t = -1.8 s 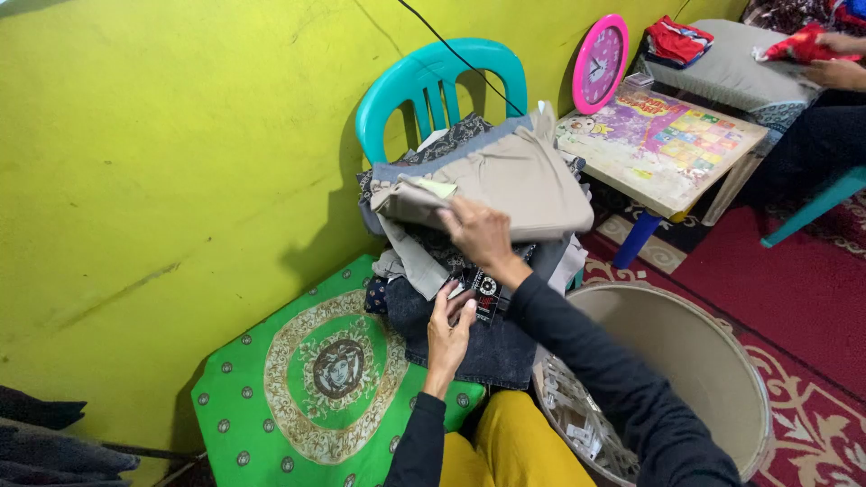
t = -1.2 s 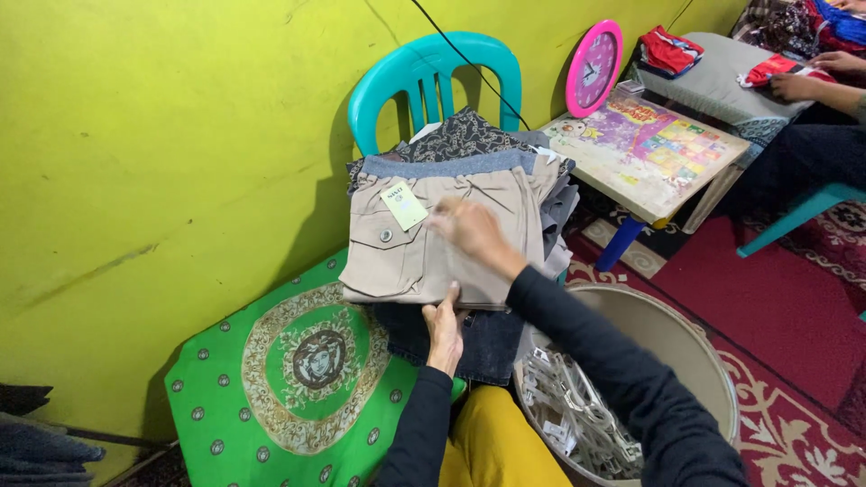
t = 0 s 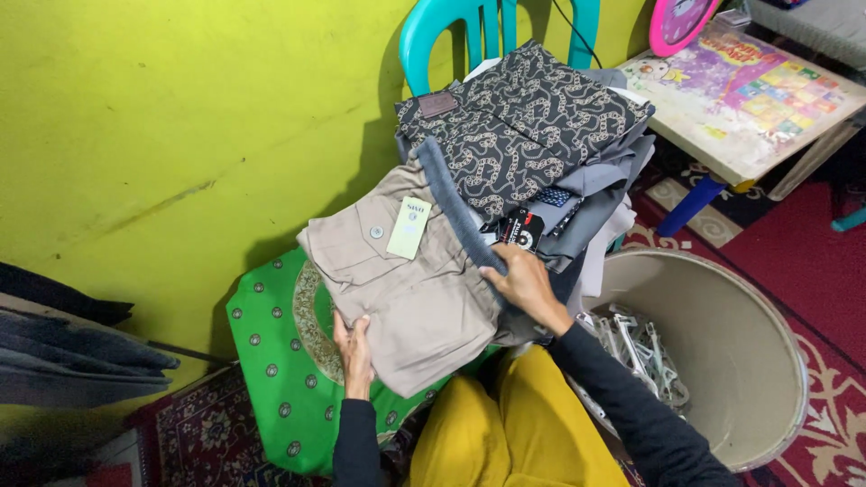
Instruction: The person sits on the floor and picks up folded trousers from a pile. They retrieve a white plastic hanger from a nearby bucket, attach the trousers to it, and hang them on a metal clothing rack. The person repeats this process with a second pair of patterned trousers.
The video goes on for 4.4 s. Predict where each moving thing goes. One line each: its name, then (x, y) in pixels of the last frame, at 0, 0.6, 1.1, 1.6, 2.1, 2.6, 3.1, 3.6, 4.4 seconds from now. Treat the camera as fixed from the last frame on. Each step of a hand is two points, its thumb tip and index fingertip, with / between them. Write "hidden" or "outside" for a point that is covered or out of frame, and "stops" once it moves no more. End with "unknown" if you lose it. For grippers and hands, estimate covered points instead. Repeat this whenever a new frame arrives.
beige cargo trousers with grey waistband: (403, 277) (383, 342) (345, 375) (341, 375) (348, 369) (357, 376) (353, 379) (337, 383) (351, 387)
left hand: (372, 314)/(341, 297) (352, 368)/(340, 348) (305, 396)/(271, 387) (278, 406)/(254, 376) (409, 391)/(432, 376) (406, 417)/(414, 411) (425, 431)/(413, 438) (412, 350)/(404, 340) (394, 330)/(390, 315)
right hand: (483, 273)/(488, 255) (423, 345)/(420, 338) (369, 346)/(351, 320) (381, 315)/(372, 291) (406, 298)/(398, 275) (460, 332)/(453, 308) (483, 366)/(460, 359) (448, 387)/(440, 344) (413, 411)/(418, 414)

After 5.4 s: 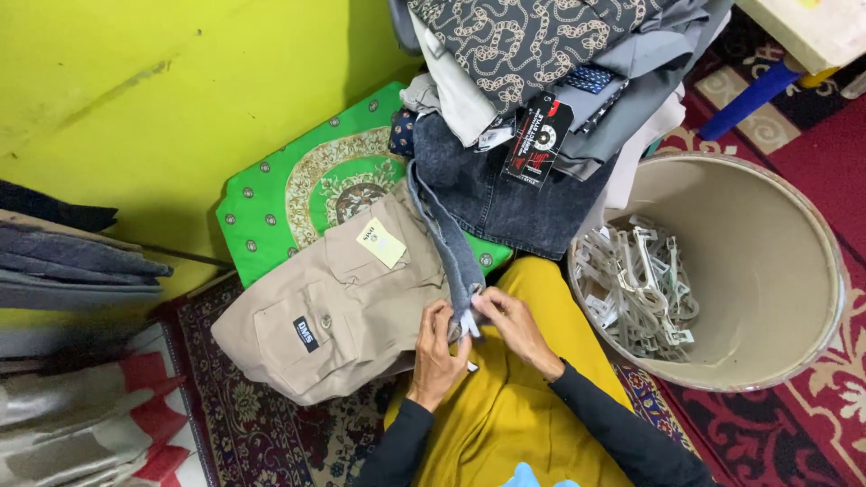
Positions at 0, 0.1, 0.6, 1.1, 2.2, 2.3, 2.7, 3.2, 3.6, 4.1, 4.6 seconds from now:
beige cargo trousers with grey waistband: (352, 298) (347, 300) (353, 296) (351, 297) (348, 282) (351, 283) (340, 295) (334, 281) (364, 284) (388, 271) (386, 274)
left hand: (466, 330)/(456, 309) (458, 331)/(454, 314) (417, 354)/(402, 350) (350, 370)/(356, 359) (326, 368)/(299, 356) (334, 386)/(297, 379) (425, 211)/(399, 199) (406, 190)/(398, 169) (348, 174)/(347, 178) (396, 184)/(398, 173) (351, 188)/(352, 180)
right hand: (473, 302)/(477, 316) (468, 305)/(482, 306) (477, 299)/(485, 278) (480, 301)/(480, 275) (467, 280)/(452, 260) (473, 282)/(459, 270) (453, 301)/(449, 284) (450, 320)/(436, 289) (455, 312)/(455, 286) (474, 298)/(479, 277) (463, 322)/(474, 287)

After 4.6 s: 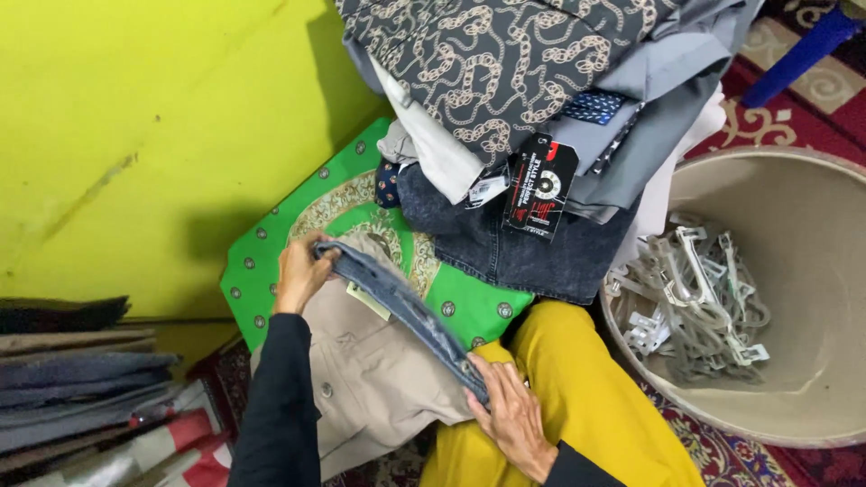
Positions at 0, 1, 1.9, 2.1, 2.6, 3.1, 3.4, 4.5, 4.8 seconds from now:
beige cargo trousers with grey waistband: (372, 358) (419, 320) hidden hidden hidden hidden (441, 254) (441, 254) (344, 358)
white plastic clip hanger: hidden hidden hidden hidden (655, 276) (754, 283) (775, 293) (532, 347) (528, 335)
left hand: (333, 252)/(334, 243) (418, 255)/(372, 226) (654, 309)/(660, 298) (645, 315)/(647, 304) (641, 315)/(645, 305) (667, 291)/(664, 288) (688, 229)/(675, 230) (458, 276)/(459, 270) (380, 249)/(366, 233)
right hand: (467, 391)/(474, 352) (488, 348)/(496, 334) (692, 287)/(699, 294) (661, 282)/(668, 292) (658, 281)/(663, 281) (750, 259)/(734, 268) (781, 288)/(757, 295) (474, 281)/(476, 263) (484, 243)/(481, 231)

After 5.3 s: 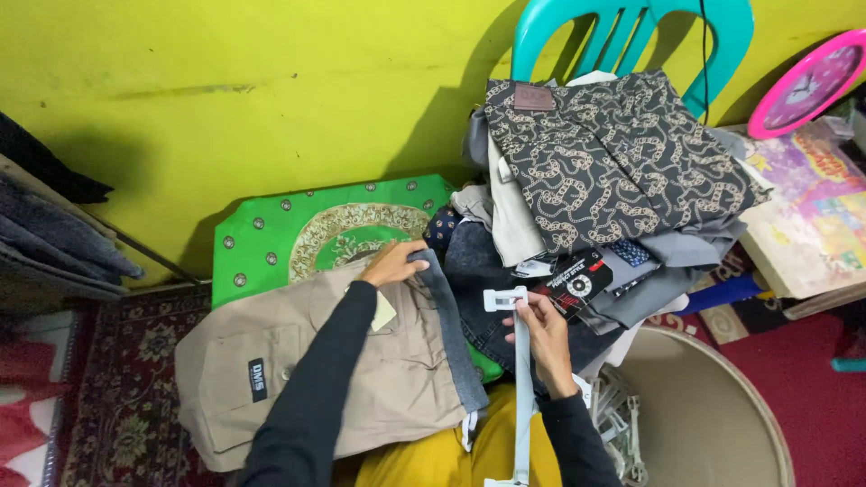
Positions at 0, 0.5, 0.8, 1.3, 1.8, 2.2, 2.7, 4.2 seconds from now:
beige cargo trousers with grey waistband: (345, 363) (350, 367) (354, 364) (366, 365) (366, 369) (369, 370) (376, 357) (347, 369)
white plastic clip hanger: (522, 386) (509, 363) (495, 352) (490, 344) (481, 364) (478, 348) (468, 332) (500, 358)
left hand: (426, 266)/(429, 254) (420, 275)/(423, 265) (428, 279)/(430, 264) (420, 286)/(429, 274) (420, 287)/(425, 280) (426, 270)/(429, 263) (430, 261)/(433, 256) (449, 436)/(469, 445)
right hand: (519, 303)/(516, 294) (486, 274)/(492, 262) (473, 271)/(479, 266) (463, 280)/(471, 274) (448, 296)/(455, 285) (449, 285)/(457, 271) (472, 398)/(494, 368) (517, 427)/(501, 420)

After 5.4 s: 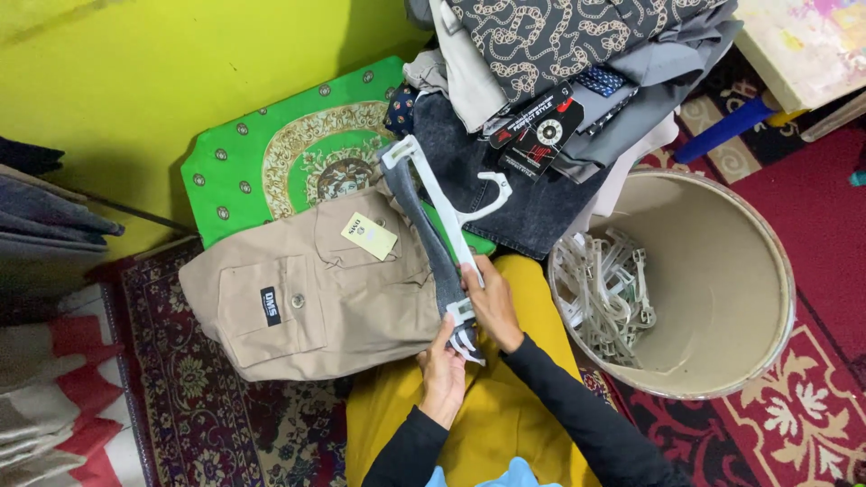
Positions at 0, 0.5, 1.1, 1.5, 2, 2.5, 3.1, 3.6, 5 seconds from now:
beige cargo trousers with grey waistband: (332, 281) (336, 281) (335, 282) (335, 281) (331, 283) (335, 281) (359, 293) (370, 297) (346, 286)
white plastic clip hanger: (447, 223) (458, 225) (460, 225) (466, 225) (464, 228) (465, 224) (453, 233) (462, 243) (466, 244)
left hand: (448, 323)/(453, 319) (450, 330)/(459, 329) (447, 335)/(453, 329) (456, 331)/(447, 336) (456, 334)/(430, 328) (454, 345)/(456, 346) (448, 367)/(456, 353) (442, 367)/(449, 359) (440, 356)/(455, 352)
right hand: (467, 266)/(460, 270) (494, 307)/(493, 306) (497, 301)/(498, 304) (499, 307)/(502, 310) (498, 310)/(501, 309) (500, 310)/(502, 314) (506, 321)/(515, 323) (499, 333)/(504, 338) (489, 335)/(495, 335)

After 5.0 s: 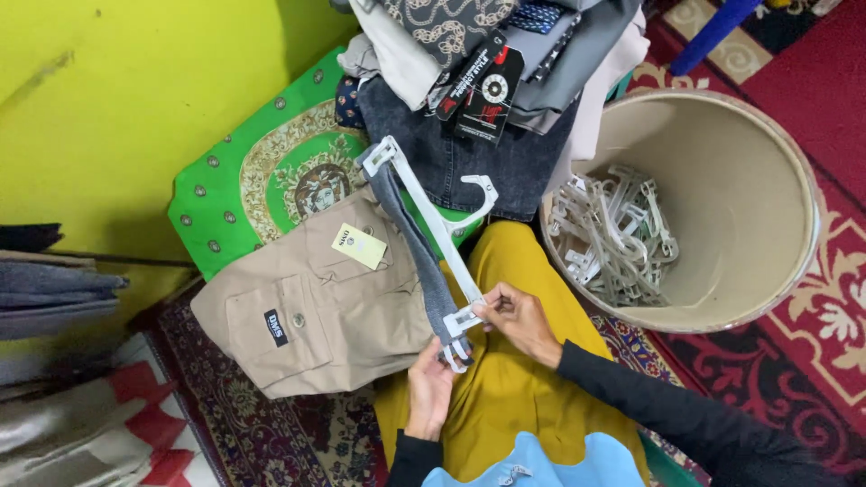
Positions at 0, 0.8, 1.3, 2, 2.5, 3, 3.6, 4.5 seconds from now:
beige cargo trousers with grey waistband: (325, 295) (327, 287) (326, 288) (332, 292) (322, 291) (333, 295) (325, 293) (171, 255)
white plastic clip hanger: (436, 226) (448, 224) (454, 222) (451, 220) (451, 225) (424, 238) (378, 205) outside
left hand: (434, 342)/(450, 334) (449, 334)/(459, 333) (454, 338)/(464, 336) (458, 334)/(471, 332) (434, 213)/(413, 198) (353, 158)/(365, 144) (209, 134)/(223, 112) outside
right hand: (477, 313)/(483, 311) (478, 311)/(484, 310) (482, 311)/(487, 311) (466, 310)/(469, 291) (456, 315)/(463, 289) (450, 332)/(454, 310) (455, 308)/(456, 270) outside

